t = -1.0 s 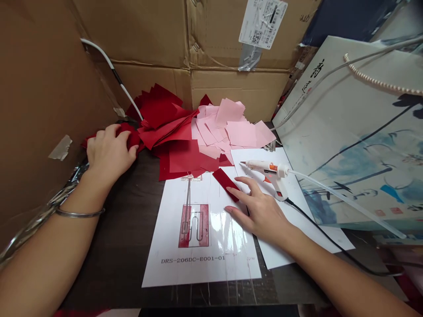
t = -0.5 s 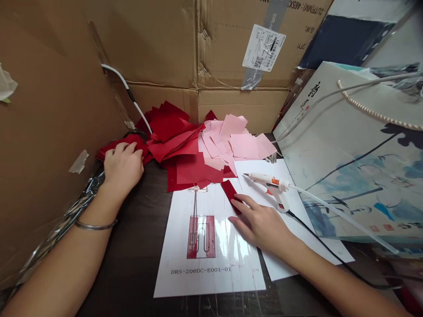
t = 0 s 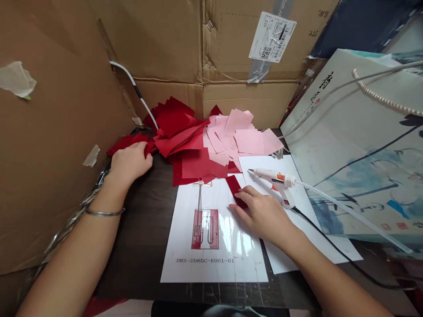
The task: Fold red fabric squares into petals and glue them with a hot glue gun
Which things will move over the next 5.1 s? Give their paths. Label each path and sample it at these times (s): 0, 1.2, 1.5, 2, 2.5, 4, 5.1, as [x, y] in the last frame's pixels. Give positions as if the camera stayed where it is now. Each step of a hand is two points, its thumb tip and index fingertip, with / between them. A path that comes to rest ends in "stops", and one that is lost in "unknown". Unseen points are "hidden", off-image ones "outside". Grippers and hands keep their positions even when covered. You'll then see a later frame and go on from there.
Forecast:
bunch of folded red fabric pieces: [137, 143] [137, 143] [137, 143] [137, 143] [134, 146] [233, 187] [235, 186]
left hand: [150, 153]/[146, 145] [149, 162]/[148, 149] [148, 152]/[144, 142] [150, 149]/[142, 138] [139, 143]/[128, 133] [234, 188]/[236, 176] [221, 180]/[227, 171]
right hand: [234, 203]/[238, 203] [236, 206]/[235, 200] [236, 206]/[236, 200] [235, 207]/[235, 200] [235, 207]/[233, 200] [239, 189]/[234, 182] [247, 184]/[240, 179]

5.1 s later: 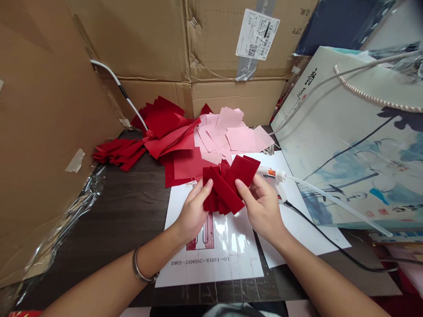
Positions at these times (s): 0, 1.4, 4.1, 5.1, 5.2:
bunch of folded red fabric pieces: [228, 185] [221, 180] hidden hidden hidden
left hand: [213, 179]/[218, 170] [222, 174]/[225, 169] unknown
right hand: [238, 182]/[232, 177] [224, 192]/[222, 189] [191, 180]/[197, 186] [234, 202]/[228, 198] [234, 200]/[233, 194]

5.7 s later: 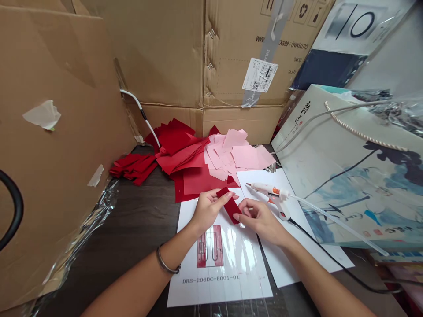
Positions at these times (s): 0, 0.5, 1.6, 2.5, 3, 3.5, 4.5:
folded red fabric strip: [229, 205] [231, 207] [230, 206] [154, 159] hidden hidden hidden
red fabric square: hidden hidden hidden hidden hidden [175, 140] [238, 208]
left hand: [232, 192]/[234, 193] [233, 192]/[236, 192] [230, 190]/[230, 191] [163, 141]/[155, 145] [159, 143]/[152, 144] [174, 145]/[171, 141] [229, 200]/[230, 203]
right hand: [234, 215]/[241, 218] [232, 213]/[228, 220] [234, 216]/[233, 225] [230, 218]/[227, 221] [230, 217]/[227, 223] [231, 217]/[228, 223] [243, 202]/[236, 198]

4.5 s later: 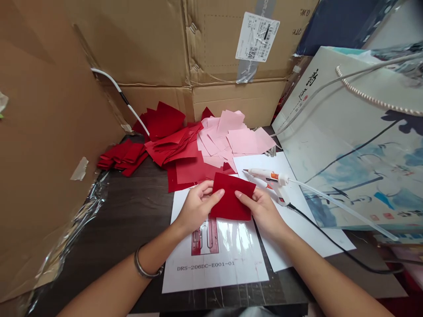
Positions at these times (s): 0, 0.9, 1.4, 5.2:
red fabric square: [232, 196] [229, 197] [228, 190] [225, 186]
left hand: [221, 189]/[223, 191] [213, 193]/[224, 192] [219, 194]/[223, 190] [218, 187]/[214, 188]
right hand: [237, 190]/[230, 186] [238, 200]/[233, 187] [242, 192]/[234, 191] [259, 185]/[254, 162]

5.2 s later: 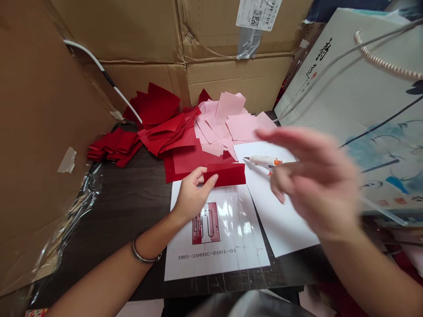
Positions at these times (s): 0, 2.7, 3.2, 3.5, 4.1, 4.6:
red fabric square: [225, 174] [225, 183] [224, 180] [224, 182] [223, 185] [229, 179]
left hand: [218, 176]/[213, 178] [222, 182]/[222, 175] [220, 180]/[218, 172] [220, 178]/[216, 169] [221, 180]/[215, 161] [233, 199]/[228, 172]

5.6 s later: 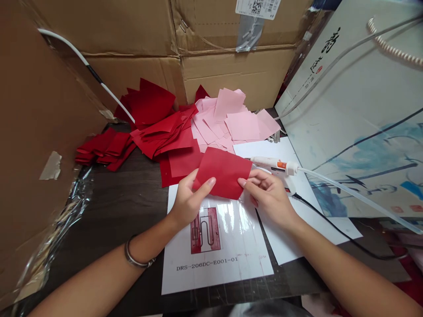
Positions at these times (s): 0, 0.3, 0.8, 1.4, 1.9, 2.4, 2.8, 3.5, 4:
red fabric square: [223, 173] [230, 205] [229, 195] [230, 195] [233, 196] stops
left hand: [213, 177]/[219, 176] [220, 185]/[224, 188] [220, 187]/[212, 199] [223, 189]/[218, 197] [226, 196]/[224, 196] [227, 200]/[231, 194] [228, 203]/[233, 191] [227, 203]/[233, 191] [232, 210]/[234, 190]
right hand: [240, 180]/[240, 183] [241, 186]/[241, 195] [229, 201]/[223, 185] [231, 205]/[219, 191] [237, 200]/[227, 186] [238, 204]/[228, 184] [240, 206]/[233, 184] stops

